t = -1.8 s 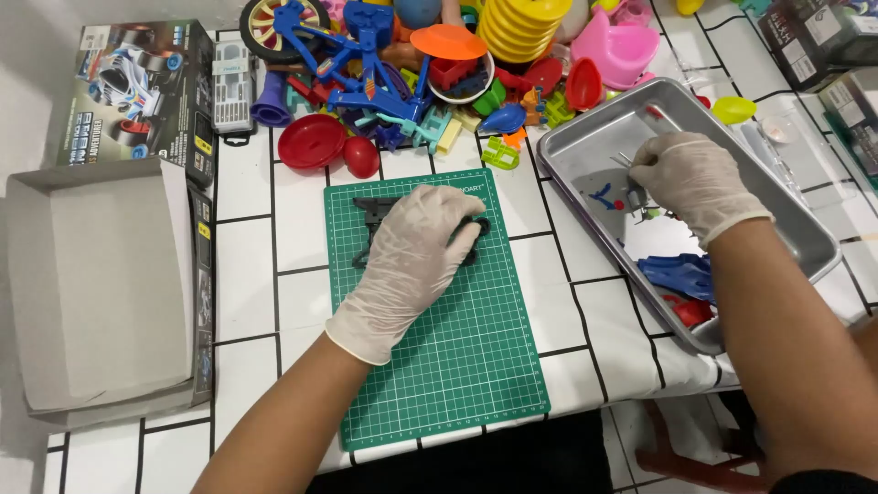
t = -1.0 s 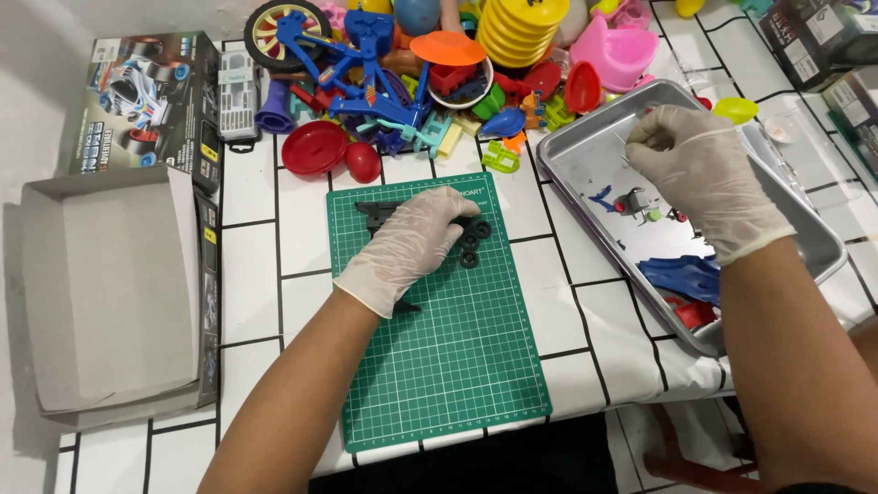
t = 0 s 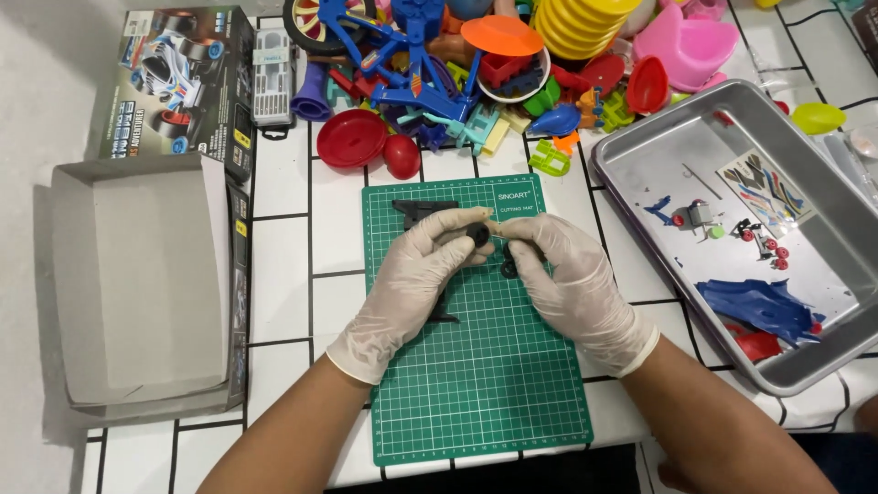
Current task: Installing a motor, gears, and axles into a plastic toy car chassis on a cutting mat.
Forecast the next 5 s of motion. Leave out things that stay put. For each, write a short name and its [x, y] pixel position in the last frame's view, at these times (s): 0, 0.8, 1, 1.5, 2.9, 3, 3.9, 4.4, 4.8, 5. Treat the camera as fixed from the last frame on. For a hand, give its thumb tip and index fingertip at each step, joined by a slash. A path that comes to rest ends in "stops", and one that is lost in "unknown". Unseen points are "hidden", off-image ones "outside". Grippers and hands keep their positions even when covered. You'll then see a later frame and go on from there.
small black wheel: [477, 235] [479, 238] [480, 237] [483, 244] [439, 215] [455, 227] [507, 226] [511, 227] [519, 219] [526, 215]
thin metal axle: hidden hidden hidden [496, 248] [440, 182] [445, 190] [476, 220] [477, 225] [484, 217] [490, 212]
left hand: [476, 239]/[485, 209] [482, 243]/[486, 213] [483, 245]/[486, 214] [487, 253]/[488, 222] [447, 224]/[447, 197] [460, 232]/[460, 207] [416, 244]/[395, 254] [407, 246]/[397, 259] [415, 240]/[404, 250] [416, 236]/[410, 229]
right hand: [504, 240]/[491, 228] [509, 243]/[492, 238] [509, 243]/[491, 238] [516, 243]/[501, 242] [520, 227]/[536, 187] [488, 255]/[504, 212] [496, 235]/[498, 204] [501, 235]/[505, 213] [510, 225]/[513, 204] [516, 221]/[521, 200]

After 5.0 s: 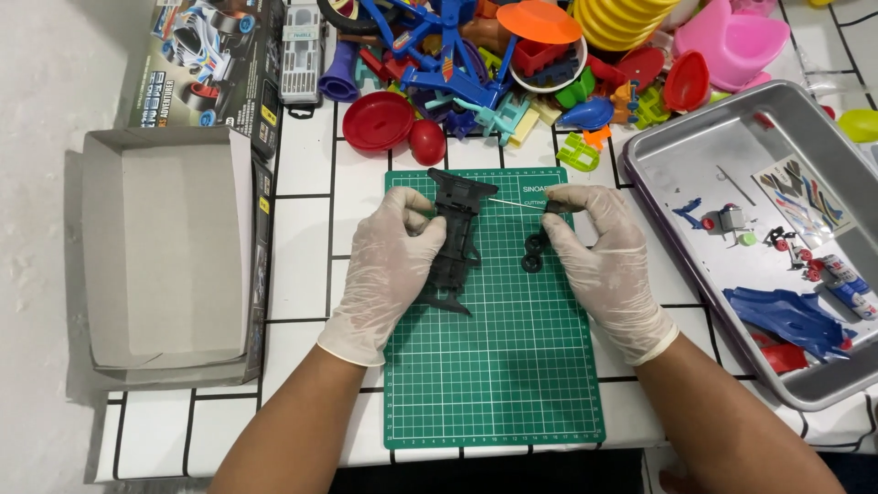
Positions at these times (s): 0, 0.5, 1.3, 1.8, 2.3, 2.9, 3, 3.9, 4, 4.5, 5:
black plastic car chassis: [453, 242] [456, 237] [467, 241] [481, 243] [486, 244] [489, 243] stops
small black wheel: [554, 209] [553, 214] [540, 211] [534, 213] [533, 211] [533, 207] [533, 208] [533, 206] [534, 206] [540, 206] [544, 206]
left hand: [440, 223]/[433, 216] [455, 219]/[452, 205] [466, 222]/[464, 201] [480, 228]/[475, 204] [482, 230]/[475, 202] [489, 233]/[477, 203] [489, 233]/[477, 204] [487, 230]/[478, 203] [486, 229]/[478, 200] [482, 228]/[472, 183] [484, 229]/[469, 184]
right hand: [543, 214]/[550, 192] [536, 220]/[549, 198] [532, 217]/[541, 194] [528, 218]/[536, 195] [530, 216]/[535, 194] [531, 214]/[534, 194] [529, 212]/[530, 192] [532, 212]/[537, 187] [530, 213]/[535, 189] [537, 213]/[544, 191] [542, 214]/[552, 191]

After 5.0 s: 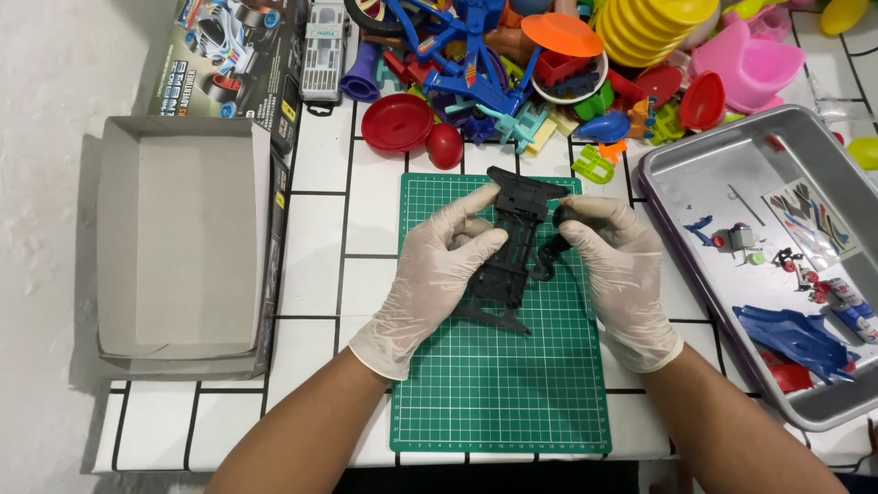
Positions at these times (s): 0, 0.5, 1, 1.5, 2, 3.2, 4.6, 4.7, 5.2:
black plastic car chassis: [510, 251] [511, 253] [514, 254] [532, 265] [537, 270] [541, 274] [469, 205] [471, 208] [476, 211]
small black wheel: [562, 215] [556, 218] [549, 215] [554, 219] [556, 220] hidden [443, 251] [447, 254] hidden
small black wheel: [543, 272] [543, 272] [543, 272] hidden hidden hidden [543, 226] [535, 230] [529, 239]
thin metal axle: [547, 214] hidden hidden hidden hidden hidden hidden [507, 243] [511, 248]
left hand: [503, 236]/[490, 190] [507, 239]/[492, 190] [508, 240]/[491, 199] [529, 262]/[509, 210] [534, 266]/[513, 214] [463, 204]/[545, 244] [469, 209]/[475, 175] [477, 219]/[480, 182] [493, 233]/[484, 180]
right hand: [560, 223]/[571, 201] [555, 228]/[565, 208] [552, 220]/[559, 205] [530, 240]/[557, 201] [548, 233]/[556, 203] [536, 300]/[528, 221] [545, 234]/[536, 207] [542, 234]/[536, 220] [537, 234]/[543, 244]

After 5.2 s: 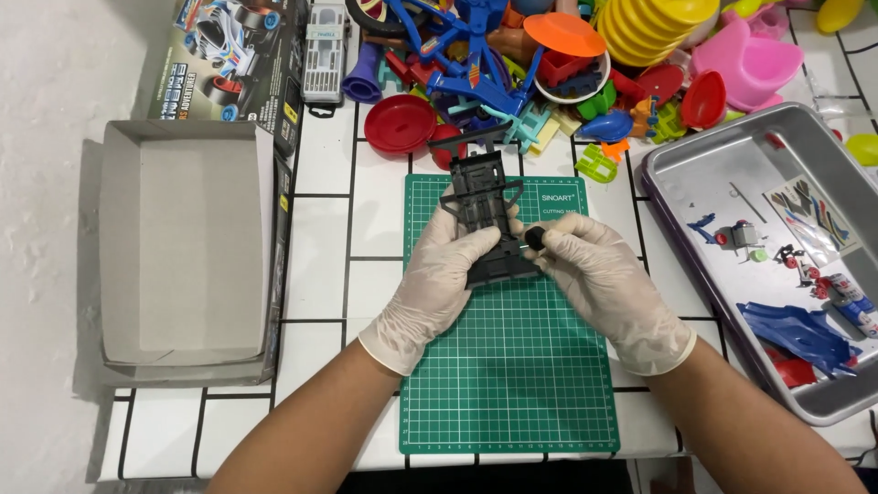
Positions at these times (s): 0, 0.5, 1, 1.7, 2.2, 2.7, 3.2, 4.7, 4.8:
black plastic car chassis: [483, 210] [484, 208] [487, 205] [491, 209] [477, 199] [473, 195] [469, 226] [464, 242] [463, 241]
small black wheel: [535, 237] [530, 242] [530, 241] [529, 242] [541, 231] [541, 233] [527, 275] [489, 294] [486, 295]
left hand: [501, 231]/[491, 179] [502, 231]/[490, 176] [501, 232]/[483, 167] [505, 231]/[494, 160] [489, 208]/[498, 189] [491, 207]/[500, 196] [496, 225]/[494, 202] [478, 249]/[462, 210] [474, 248]/[459, 211]
right hand: [544, 232]/[550, 242] [538, 233]/[546, 246] [530, 240]/[538, 250] [524, 241]/[533, 253] [554, 225]/[551, 204] [573, 214]/[556, 188] [600, 202]/[601, 191] [749, 212]/[758, 211] [748, 214]/[758, 212]

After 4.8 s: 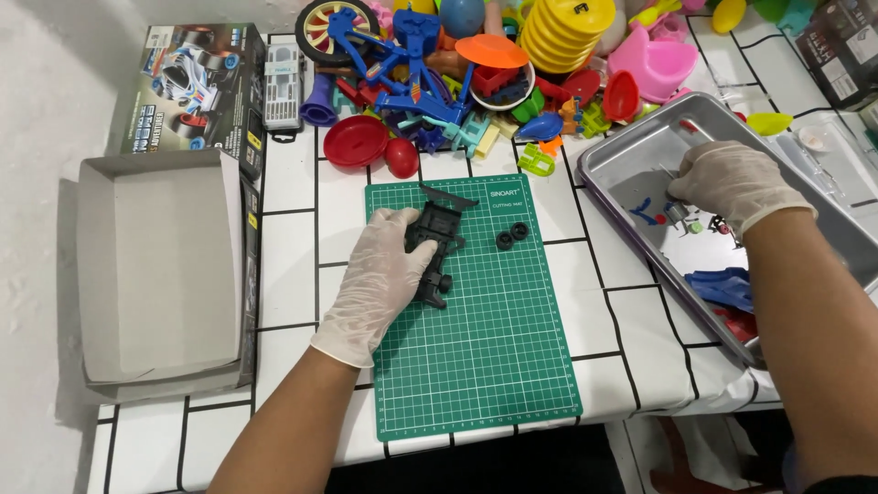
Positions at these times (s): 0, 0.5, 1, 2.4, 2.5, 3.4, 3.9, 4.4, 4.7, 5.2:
small green gear: [696, 228] hidden hidden hidden hidden hidden [694, 233] [549, 260] [503, 256] hidden
left hand: [430, 242]/[415, 212] [468, 241]/[455, 209] [493, 243]/[490, 238] [494, 247]/[484, 245] [495, 245]/[485, 245] [458, 220]/[449, 201] [436, 214]/[430, 197] [523, 271]/[525, 236] [497, 255]/[506, 250] [469, 257]/[475, 258]
right hand: [673, 190]/[683, 188] [563, 225]/[554, 206] [529, 231]/[534, 231] [515, 225]/[519, 234] [512, 224]/[517, 236] [698, 228]/[700, 228] [700, 236]/[698, 237] [545, 264]/[542, 250] [500, 273]/[495, 255] [720, 201]/[704, 197]

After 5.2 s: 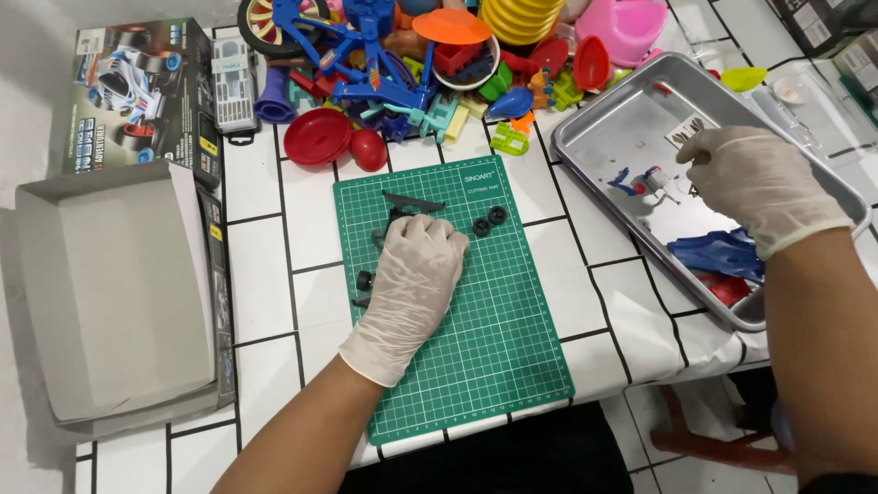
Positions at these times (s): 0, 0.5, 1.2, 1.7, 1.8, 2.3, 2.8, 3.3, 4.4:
small silver and blue motor: [654, 180] [654, 180] [656, 178] [467, 272] [468, 275] [470, 270] [479, 263] [497, 252] [501, 257]
left hand: [444, 248]/[450, 248] [462, 239]/[460, 229] [444, 229]/[445, 223] [457, 248]/[458, 233] [457, 265]/[460, 245] [461, 279]/[455, 265] [472, 271]/[480, 248] [494, 269]/[498, 238] [490, 268]/[497, 246]
right hand: [695, 165]/[679, 162] [681, 177]/[671, 180] [654, 181]/[658, 186] [473, 281]/[474, 272] [468, 281]/[467, 272] [497, 276]/[484, 261] [479, 276]/[473, 246] [494, 271]/[491, 244] [502, 270]/[493, 252]

